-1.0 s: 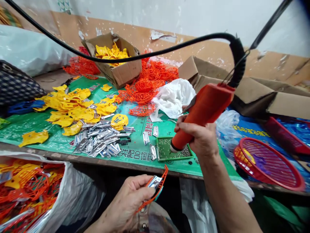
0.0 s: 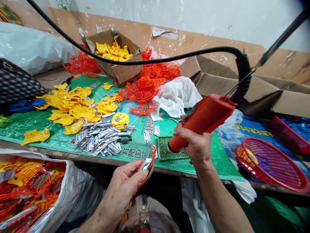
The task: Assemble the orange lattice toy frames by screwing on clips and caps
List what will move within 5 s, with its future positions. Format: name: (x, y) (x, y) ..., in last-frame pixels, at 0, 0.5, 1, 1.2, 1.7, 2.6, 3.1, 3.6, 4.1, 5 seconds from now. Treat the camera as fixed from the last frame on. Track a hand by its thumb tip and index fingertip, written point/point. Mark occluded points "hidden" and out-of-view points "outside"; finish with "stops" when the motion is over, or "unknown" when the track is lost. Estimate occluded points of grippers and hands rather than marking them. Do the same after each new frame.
orange lattice toy frame: (147, 170) (148, 164) stops
red electric screwdriver: (202, 123) (206, 121) (225, 125) (221, 125) (217, 127) (219, 129) (243, 131) (211, 127) (210, 128) (233, 136)
silver clip: (146, 165) (149, 161) (149, 160) (149, 160) (149, 159) (148, 160) (148, 157) (148, 155) (148, 154) (150, 158)
left hand: (151, 171)/(154, 163) (152, 166)/(156, 167) (152, 168)/(156, 166) (153, 167)/(155, 167) (154, 167)/(155, 166) (155, 167)/(158, 163) (154, 163)/(155, 158) (151, 159)/(154, 158) (152, 155)/(154, 153) (153, 158)/(155, 160)
right hand: (177, 127)/(182, 125) (181, 125)/(188, 119) (187, 133)/(196, 121) (185, 135)/(194, 123) (182, 138)/(189, 125) (171, 139)/(180, 124) (185, 134)/(198, 117) (181, 131)/(194, 120) (180, 132)/(191, 124) (195, 137)/(204, 125)

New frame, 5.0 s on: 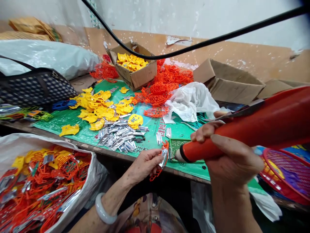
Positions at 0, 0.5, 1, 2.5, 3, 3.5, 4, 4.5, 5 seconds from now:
orange lattice toy frame: (160, 162) (159, 162) (162, 161) (156, 156) (145, 155) (139, 153) (143, 156) (136, 150) (124, 154)
red electric screwdriver: (247, 131) (230, 133) (233, 135) (258, 73) (200, 79) stops
silver clip: hidden hidden hidden hidden hidden (155, 136) (146, 145) (151, 142) (146, 130)
left hand: (167, 156)/(168, 159) (165, 156)/(168, 157) (167, 155)/(165, 163) (151, 169)/(157, 169) (143, 171)/(144, 165) (133, 160)/(138, 157) (141, 167)/(144, 157) (138, 158)/(140, 153) (122, 155)/(126, 150)
right hand: (211, 136)/(220, 126) (191, 142)/(202, 129) (180, 147)/(184, 133) (190, 129)/(207, 114) (156, 140)/(160, 141) (157, 139)/(158, 141) (147, 150)/(154, 152) (152, 144)/(158, 148) (148, 129)/(149, 127)

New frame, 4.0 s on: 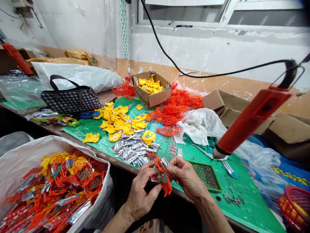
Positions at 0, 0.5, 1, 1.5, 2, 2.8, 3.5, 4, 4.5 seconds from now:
orange lattice toy frame: (159, 173) (152, 166) (141, 167) (136, 170) (142, 166) (147, 156) (132, 157) (126, 158) (122, 158)
silver clip: (165, 162) (166, 159) (159, 147) (155, 145) (155, 153) (154, 151) (154, 146) (147, 137) hidden
left hand: (157, 184)/(160, 174) (154, 174)/(155, 170) (140, 169)/(143, 164) (138, 165)/(140, 164) (145, 160)/(148, 160) (148, 154)/(149, 151) (133, 156)/(133, 155) (125, 157)/(125, 156) (123, 156)/(122, 157)
right hand: (166, 167)/(171, 171) (167, 162)/(172, 167) (161, 146)/(162, 145) (155, 144)/(157, 142) (158, 153)/(158, 154) (156, 152)/(157, 154) (155, 147)/(157, 147) (148, 136)/(147, 136) unknown

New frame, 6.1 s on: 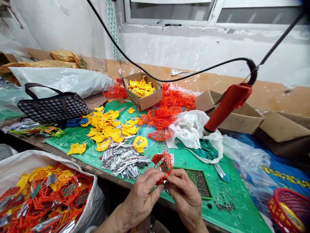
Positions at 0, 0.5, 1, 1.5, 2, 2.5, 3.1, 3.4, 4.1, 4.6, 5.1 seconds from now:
orange lattice toy frame: (162, 166) (171, 177) (171, 181) (172, 180) (173, 175) (175, 177) (175, 178) (173, 178) (163, 197) (156, 194) (158, 198)
red electric screwdriver: (227, 107) (227, 107) (227, 107) (227, 107) (227, 107) (227, 107) (227, 107) (227, 107) (227, 107) (227, 107) (217, 138)
silver clip: hidden (165, 163) (163, 167) (164, 168) (169, 162) (176, 164) (178, 166) (174, 165) hidden hidden hidden
silver clip: hidden hidden hidden hidden (171, 184) (171, 185) (170, 185) (170, 185) (168, 193) (161, 183) (162, 184)
left hand: (161, 186)/(171, 177) (162, 195)/(178, 188) (162, 203)/(178, 194) (163, 200)/(175, 198) (158, 184)/(164, 176) (159, 184)/(166, 184) (160, 187)/(170, 190) (160, 188)/(169, 188) (171, 202)/(177, 209) (165, 190)/(168, 190) (168, 190)/(170, 190)
right hand: (168, 185)/(166, 179) (174, 199)/(176, 196) (177, 202)/(176, 200) (179, 197)/(173, 193) (176, 188)/(172, 184) (177, 194)/(177, 188) (177, 196)/(176, 188) (177, 196)/(175, 188) (170, 201)/(169, 189) (239, 134)/(267, 122) (197, 133)/(201, 129)

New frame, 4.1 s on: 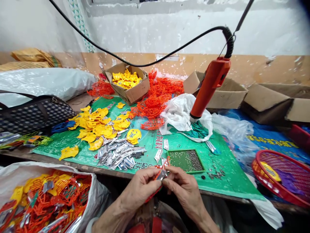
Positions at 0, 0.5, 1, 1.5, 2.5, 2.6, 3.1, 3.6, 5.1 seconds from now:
red electric screwdriver: (209, 87) (209, 87) (195, 111) (199, 128) (197, 130) (199, 130) (226, 132) (210, 136) (201, 132)
silver clip: (162, 175) (155, 168) (156, 168) (159, 170) (161, 171) (161, 168) (163, 170) stops
left hand: (165, 182)/(171, 186) (160, 173)/(163, 172) (162, 172)/(164, 172) (163, 174)/(165, 175) (166, 173)/(167, 176) (166, 172)/(167, 175) (170, 174)/(171, 176) (169, 175)/(170, 176) (167, 175)/(170, 174)
right hand: (165, 181)/(163, 171) (221, 109)/(245, 93) (183, 115)/(187, 110) (182, 132)/(188, 123) (180, 134)/(186, 129) (182, 133)/(187, 129) (190, 143)/(193, 126) (178, 145)/(183, 144) (182, 136)/(186, 137)

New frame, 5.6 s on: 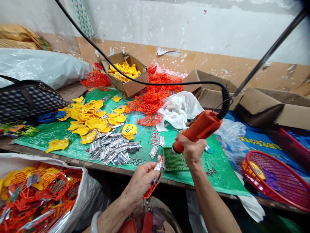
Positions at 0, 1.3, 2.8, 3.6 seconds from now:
red electric screwdriver: (198, 131) (216, 135) (205, 138) (198, 139)
left hand: (161, 173)/(164, 171) (164, 174)/(165, 173) (161, 169)/(161, 169) (160, 171)/(158, 171)
right hand: (178, 134)/(183, 133) (179, 145)/(190, 124) (181, 142)/(186, 143) (176, 143)/(181, 140)

